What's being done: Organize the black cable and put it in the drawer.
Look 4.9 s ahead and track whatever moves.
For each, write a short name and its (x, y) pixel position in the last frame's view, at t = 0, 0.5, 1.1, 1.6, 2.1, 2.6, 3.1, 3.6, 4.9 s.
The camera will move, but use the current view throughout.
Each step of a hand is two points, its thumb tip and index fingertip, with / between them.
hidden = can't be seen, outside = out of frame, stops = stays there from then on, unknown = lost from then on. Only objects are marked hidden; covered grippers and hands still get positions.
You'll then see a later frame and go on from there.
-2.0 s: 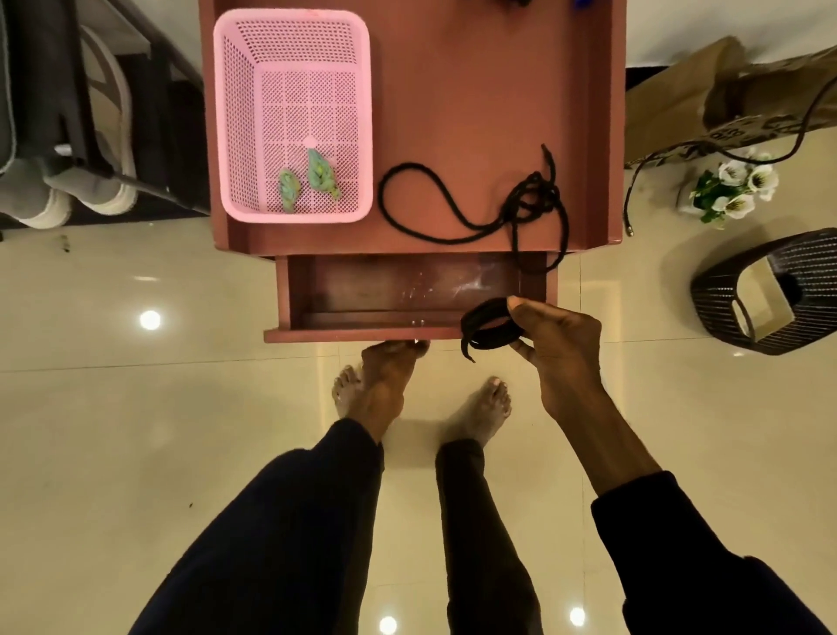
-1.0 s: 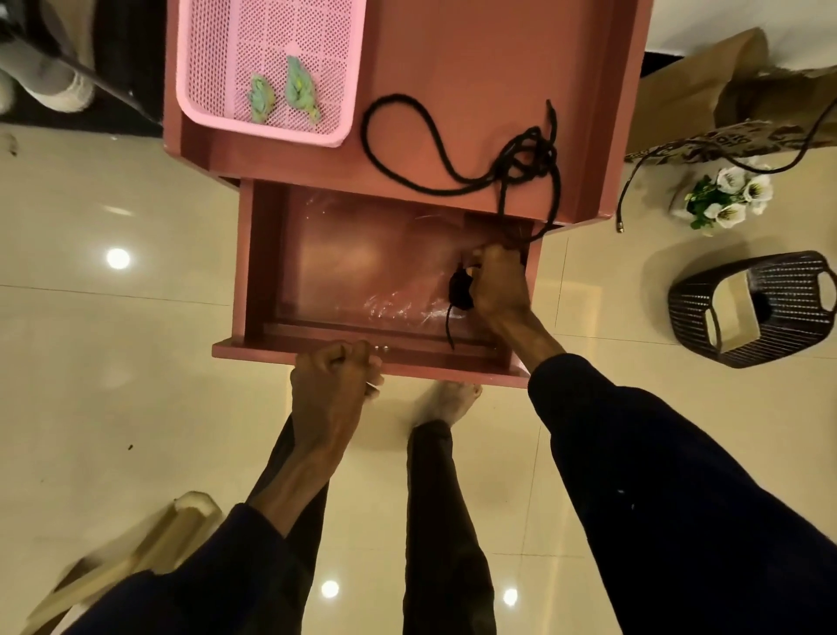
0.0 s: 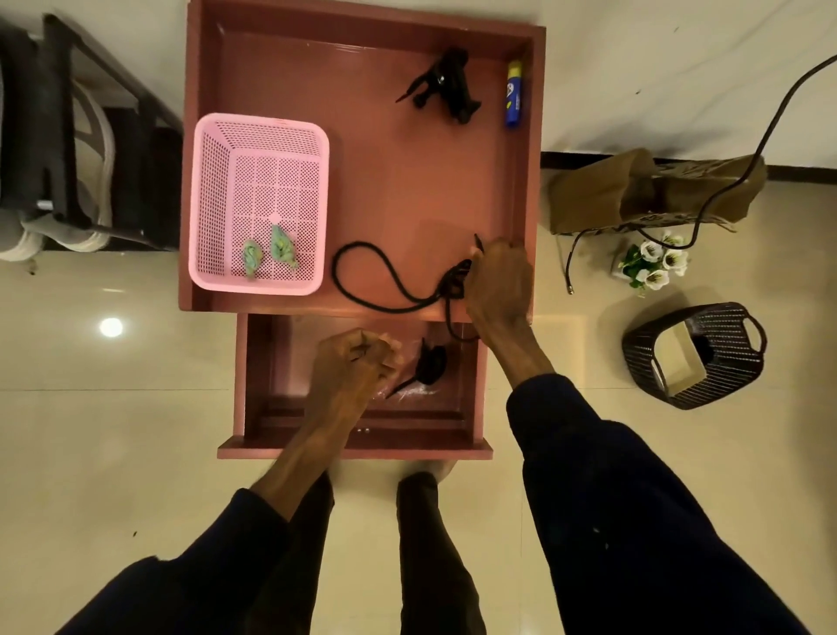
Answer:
long black cord: (438, 285) (422, 278) hidden hidden hidden hidden hidden hidden hidden
left hand: (388, 341)/(396, 346) (381, 290)/(378, 257) unknown
right hand: (474, 253)/(485, 252) (448, 210)/(445, 206) unknown

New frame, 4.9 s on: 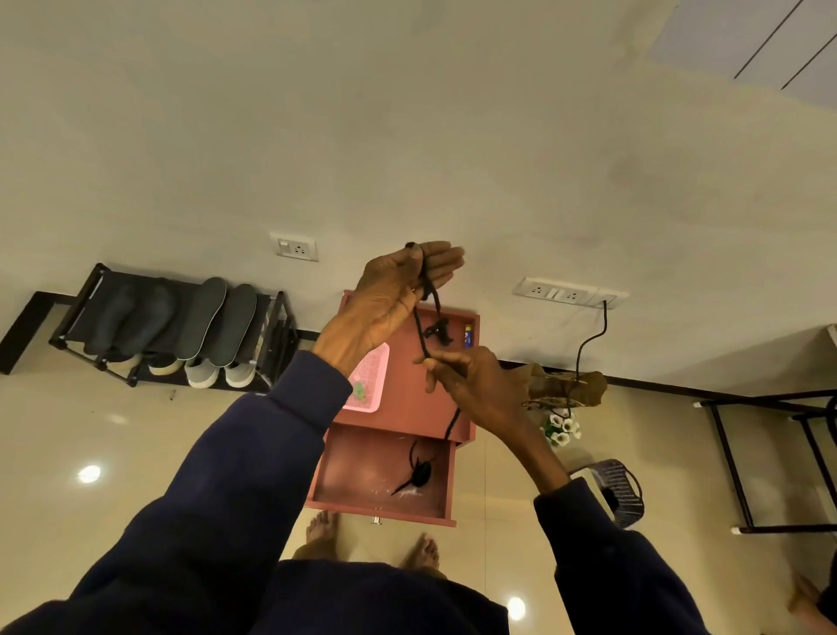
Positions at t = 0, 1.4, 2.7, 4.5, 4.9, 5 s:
long black cord: (425, 334) (440, 324) (434, 353) (424, 385) (432, 397) (438, 401)
left hand: (426, 256)/(449, 259) (437, 294)/(473, 300) (438, 325)/(459, 345) (422, 356)/(424, 386) (428, 373)/(427, 394) (435, 376)/(435, 397)
right hand: (427, 359)/(419, 369) (444, 377)/(434, 384) (456, 347)/(443, 354) (442, 384)/(441, 369) unknown

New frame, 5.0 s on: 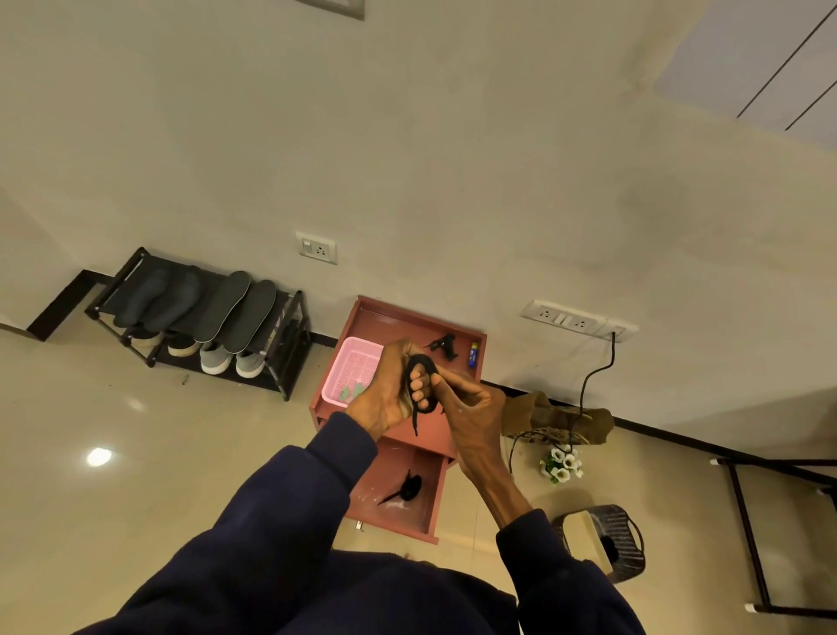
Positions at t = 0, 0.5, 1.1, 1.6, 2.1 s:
long black cord: (420, 382) (428, 391) (386, 403) (354, 395) (364, 431)
left hand: (421, 360)/(417, 376) (430, 366)/(429, 388) (386, 373)/(392, 395) (359, 381)/(364, 392) (367, 416)/(375, 427)

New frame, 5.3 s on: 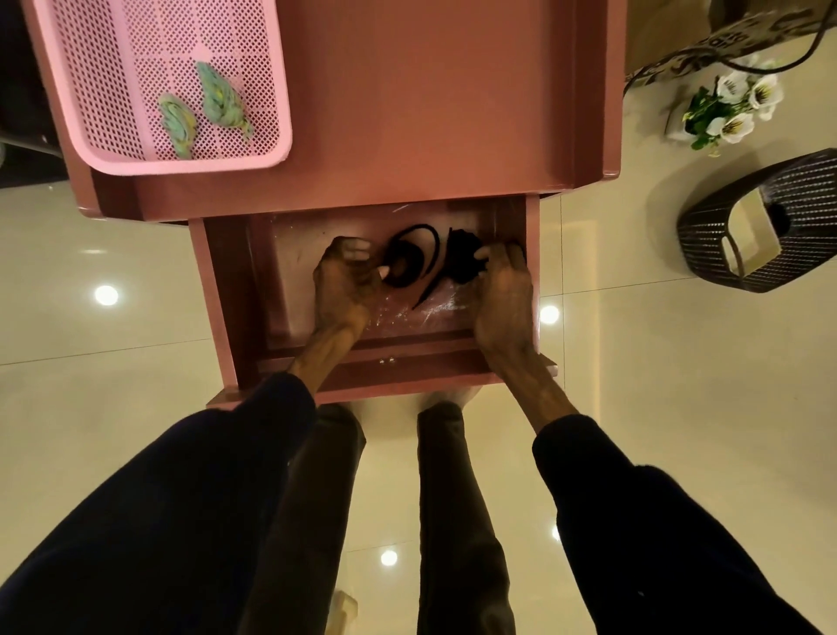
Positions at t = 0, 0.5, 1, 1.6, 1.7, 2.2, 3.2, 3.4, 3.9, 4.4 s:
black spray nozzle: outside outside outside outside outside outside outside outside (372, 112) (278, 271)
blue and yellow glue stick: outside outside outside outside outside outside hidden hidden (507, 23) (336, 292)

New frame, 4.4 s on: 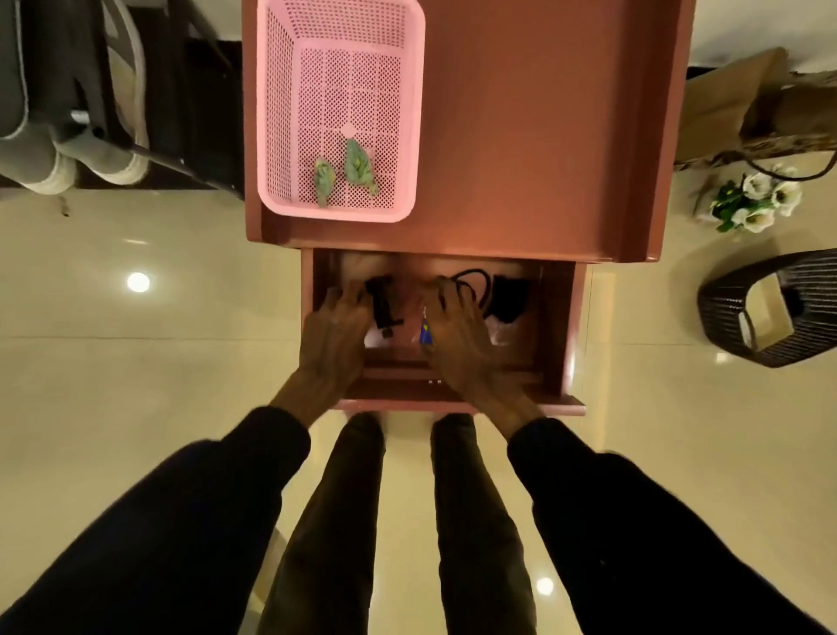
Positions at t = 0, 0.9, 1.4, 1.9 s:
red-brown drawer: (438, 334) (438, 334) (440, 318) (445, 263)
blue and yellow glue stick: (426, 327) (456, 295) (456, 295) hidden
left hand: (343, 338)/(356, 322) (446, 421)/(433, 340) (431, 347)/(474, 288) (463, 239)/(512, 206)
right hand: (437, 353)/(430, 291) (489, 378)/(492, 319) (542, 325)/(555, 277) (558, 287)/(567, 231)

